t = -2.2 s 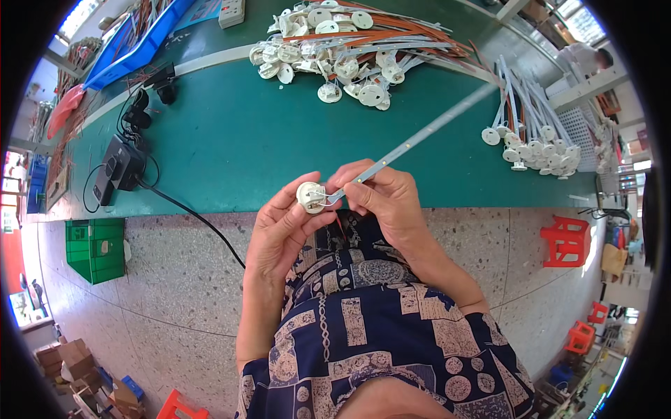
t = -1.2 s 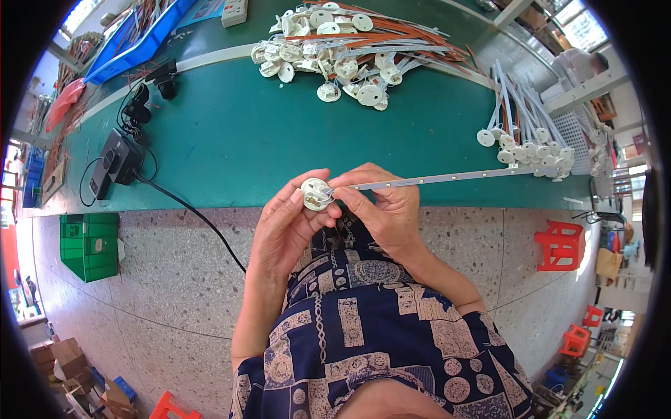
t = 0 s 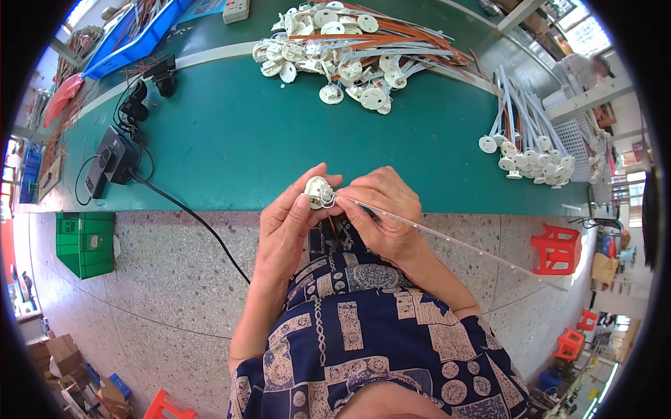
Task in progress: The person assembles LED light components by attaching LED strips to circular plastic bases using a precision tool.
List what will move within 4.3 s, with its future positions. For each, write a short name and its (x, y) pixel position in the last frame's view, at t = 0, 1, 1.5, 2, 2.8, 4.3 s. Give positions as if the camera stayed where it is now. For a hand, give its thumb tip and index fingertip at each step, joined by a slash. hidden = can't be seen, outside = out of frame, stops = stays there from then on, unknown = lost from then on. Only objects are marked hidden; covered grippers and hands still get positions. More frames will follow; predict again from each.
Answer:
LED strip with round white base: (428, 229) (412, 212) (416, 178) (370, 91) (523, 112) hidden
right hand: (342, 201)/(342, 194) (331, 189)/(329, 184) (321, 185)/(321, 182) (334, 160)/(332, 161) (522, 132)/(523, 132) (369, 121)/(364, 109)

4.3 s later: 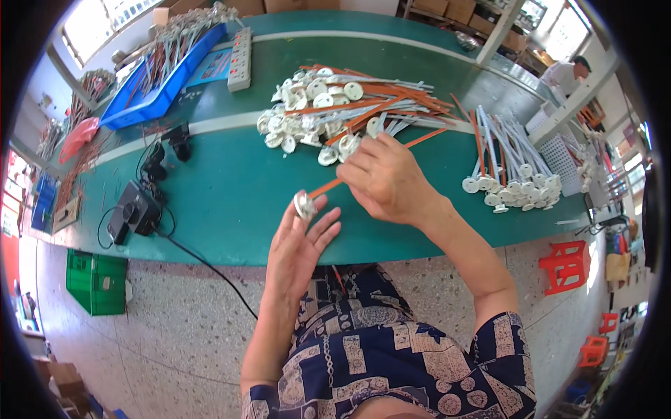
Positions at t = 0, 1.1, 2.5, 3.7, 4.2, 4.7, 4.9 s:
LED strip with round white base: (362, 170) (359, 213) (409, 259) (408, 255) (403, 249) (403, 238) (403, 236)
left hand: (297, 217)/(307, 193) (303, 246)/(315, 229) (304, 257)/(316, 232) (307, 254)/(314, 229) (304, 247)/(317, 225) (301, 243)/(320, 229) (301, 242)/(320, 230)
right hand: (356, 186)/(350, 177) (345, 252)/(332, 241) (349, 248)/(337, 244) (337, 252)/(333, 246) (335, 252)/(336, 249) (333, 245)/(329, 243) (333, 246)/(330, 244)

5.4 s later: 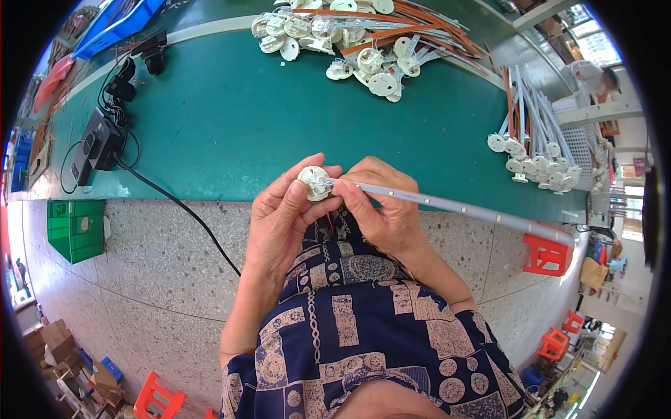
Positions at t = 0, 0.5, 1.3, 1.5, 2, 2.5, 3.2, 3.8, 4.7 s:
LED strip with round white base: (432, 201) (433, 193) (428, 225) (429, 214) (430, 208) (441, 169) (465, 132) (566, 132) hidden
left hand: (300, 177)/(319, 158) (299, 177)/(323, 160) (297, 182)/(310, 156) (295, 180)/(307, 155) (292, 177)/(307, 154) (271, 147)/(334, 136) (294, 143)/(354, 126) (301, 150)/(331, 135) (311, 154)/(338, 141)
right hand: (339, 186)/(337, 185) (340, 184)/(337, 186) (327, 192)/(330, 189) (325, 189)/(325, 186) (319, 181)/(320, 180) (331, 202)/(329, 201) (351, 196)/(350, 189) (571, 155)/(571, 155) (395, 44)/(394, 45)

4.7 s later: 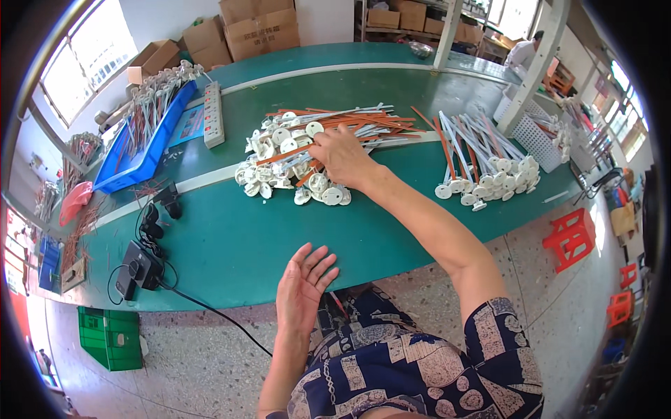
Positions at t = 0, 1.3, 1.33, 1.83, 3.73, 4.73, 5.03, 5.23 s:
LED strip with round white base: (341, 141) (319, 231) (322, 233) (338, 214) (351, 219) (380, 255) (384, 267) (385, 273)
left hand: (292, 261)/(310, 247) (297, 291)/(303, 279) (291, 290)/(302, 279) (290, 290)/(305, 280) (303, 280)/(303, 263) (285, 277)/(300, 258) stops
right hand: (327, 161)/(326, 162) (310, 268)/(304, 271) (311, 269)/(305, 271) (321, 258)/(317, 258) (320, 264)/(312, 266) (321, 274)/(315, 270) (326, 277)/(325, 279) (324, 278)/(324, 280)

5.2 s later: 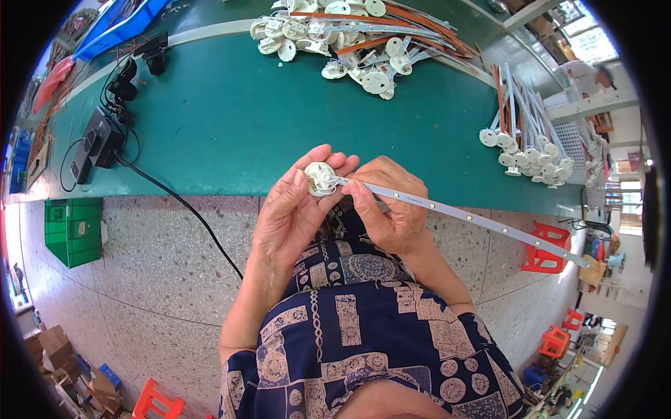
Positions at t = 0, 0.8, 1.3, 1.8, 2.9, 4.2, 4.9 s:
LED strip with round white base: (435, 206) (431, 215) (427, 203) (418, 113) (583, 129) (552, 137) hidden
left hand: (299, 171)/(326, 148) (297, 168)/(320, 144) (290, 163)/(308, 140) (278, 156)/(299, 136) (323, 129)/(351, 118) (331, 129)/(342, 119) (350, 133)/(363, 124)
right hand: (353, 184)/(349, 187) (337, 184)/(336, 181) (325, 179)/(327, 179) (316, 155)/(321, 163) (548, 164)/(543, 170) (567, 153)/(563, 165) (402, 18)/(395, 17)

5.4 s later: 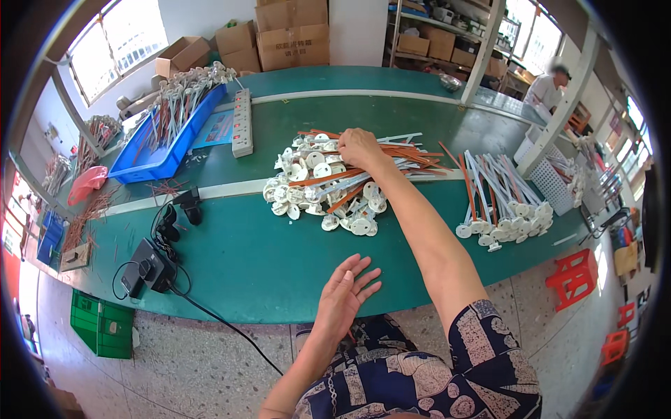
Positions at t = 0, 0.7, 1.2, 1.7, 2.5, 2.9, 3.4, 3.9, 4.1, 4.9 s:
LED strip with round white base: (365, 147) (346, 236) (363, 283) (382, 270) (417, 270) (422, 286) (420, 293) (421, 302) (420, 302) (410, 312)
left hand: (349, 271)/(359, 258) (271, 284)/(296, 262) (316, 311)/(312, 286) (318, 309)/(327, 295) (332, 314)/(343, 294) (324, 310)/(334, 284) (321, 307)/(335, 285) (326, 306)/(333, 282) (325, 306)/(332, 282) (319, 299)/(323, 278)
right hand: (348, 152)/(343, 151) (366, 230)/(358, 224) (366, 299)/(357, 287) (370, 285)/(356, 291) (368, 293)/(357, 296) (369, 293)/(360, 299) (364, 303)/(362, 306) (357, 306)/(356, 304) (352, 305)/(352, 303) (343, 305)/(342, 302)

